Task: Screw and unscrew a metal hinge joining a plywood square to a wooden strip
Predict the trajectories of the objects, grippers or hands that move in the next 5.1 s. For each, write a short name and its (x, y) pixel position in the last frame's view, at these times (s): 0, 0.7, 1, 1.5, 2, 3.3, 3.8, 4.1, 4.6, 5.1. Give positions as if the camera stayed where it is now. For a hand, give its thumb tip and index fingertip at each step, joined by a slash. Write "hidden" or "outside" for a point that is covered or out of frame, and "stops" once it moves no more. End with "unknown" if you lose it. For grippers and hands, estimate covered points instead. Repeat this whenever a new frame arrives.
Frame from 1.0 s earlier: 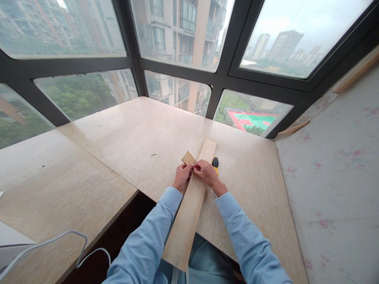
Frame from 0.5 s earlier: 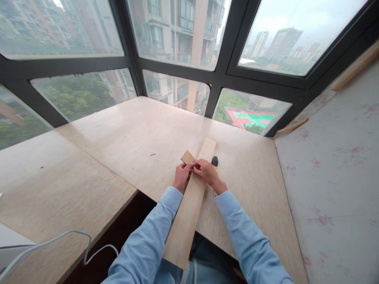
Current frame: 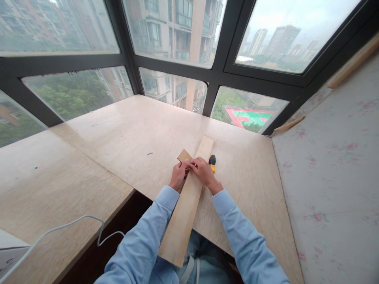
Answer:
small metal screw: hidden hidden hidden hidden hidden (192, 160) (176, 159) (167, 159) (154, 158) (154, 158)
left hand: (189, 159)/(190, 164) (190, 161)/(191, 164) (189, 160)/(191, 165) (189, 161)/(190, 164) (189, 163)/(190, 165) (187, 164)/(189, 164) (188, 169)/(189, 169) (188, 167)/(188, 168) (186, 162)/(189, 163) (185, 161)/(188, 162)
right hand: (189, 164)/(190, 166) (191, 165)/(189, 166) (190, 165)/(189, 167) (191, 165)/(189, 166) (192, 167)/(189, 167) (194, 156)/(194, 157) (151, 158)/(149, 160) (154, 158)/(153, 158) (182, 154)/(185, 151) (186, 175)/(199, 161)

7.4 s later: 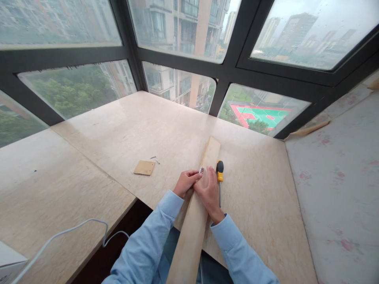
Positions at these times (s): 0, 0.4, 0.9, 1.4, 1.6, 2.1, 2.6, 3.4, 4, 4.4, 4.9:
long wooden strip: (196, 211) (195, 213) (196, 214) (199, 219) stops
yellow and black screwdriver: (220, 173) (220, 173) (220, 173) (220, 173) (221, 175) (244, 171) (233, 172) (229, 171) (220, 163) (222, 165) (224, 167)
left hand: (204, 175)/(204, 173) (202, 178)/(200, 175) (202, 180)/(200, 178) (203, 183)/(199, 178) (204, 183)/(200, 178) (204, 184)/(200, 179) stops
right hand: (196, 180)/(208, 166) (196, 181)/(208, 166) (195, 182)/(205, 167) (221, 172)/(226, 169) (220, 176)/(221, 173) (241, 168)/(239, 165) (227, 175)/(230, 168) (221, 174)/(226, 168) (212, 168)/(219, 153) (212, 169)/(223, 146) (214, 168)/(222, 151)

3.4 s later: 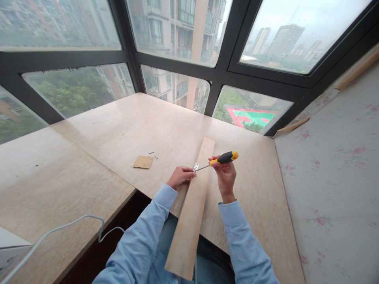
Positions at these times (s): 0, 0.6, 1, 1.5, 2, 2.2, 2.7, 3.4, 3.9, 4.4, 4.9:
yellow and black screwdriver: (220, 160) (212, 153) (213, 154) (215, 156) (215, 156) (213, 154) (211, 154) (208, 153) stops
right hand: (213, 163)/(217, 158) (204, 157)/(211, 145) (204, 158)/(214, 138) (206, 157)/(214, 143) (204, 158)/(215, 145) (203, 157)/(211, 153) (203, 157)/(211, 156) (203, 156)/(205, 149) (203, 156)/(207, 152) (201, 158)/(207, 154) (205, 158)/(205, 150)

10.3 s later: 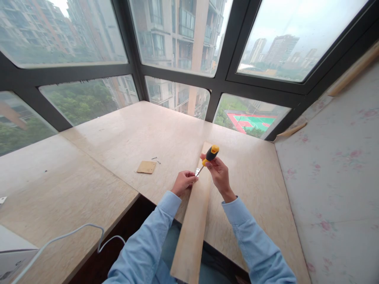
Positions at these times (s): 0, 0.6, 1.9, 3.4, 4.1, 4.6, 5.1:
yellow and black screwdriver: (208, 157) (210, 157) (221, 166) (196, 173) stops
small metal screw: hidden hidden hidden hidden (196, 168) (166, 162) (154, 157)
right hand: (206, 162)/(205, 155) (206, 163)/(206, 157) (214, 168)/(220, 171) (198, 173)/(199, 176) (197, 170)/(196, 170) (165, 164)/(163, 164) (163, 160)/(162, 161)

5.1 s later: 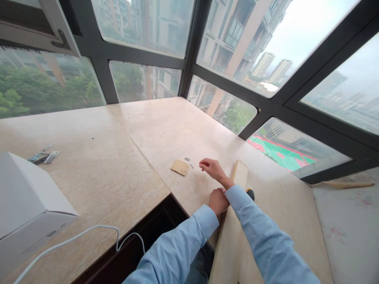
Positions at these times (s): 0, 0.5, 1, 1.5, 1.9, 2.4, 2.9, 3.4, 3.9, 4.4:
small metal screw: hidden hidden hidden (237, 192) (246, 184) (225, 175) (208, 169) (193, 163) stops
right hand: (200, 165)/(199, 166) (240, 189)/(239, 191) (238, 192)/(237, 195) (239, 193)/(239, 195) (250, 188)/(250, 189) (231, 178)/(230, 179) (197, 164)/(197, 166) (235, 188)/(234, 188) (237, 220)/(242, 210) (229, 230)/(235, 217)

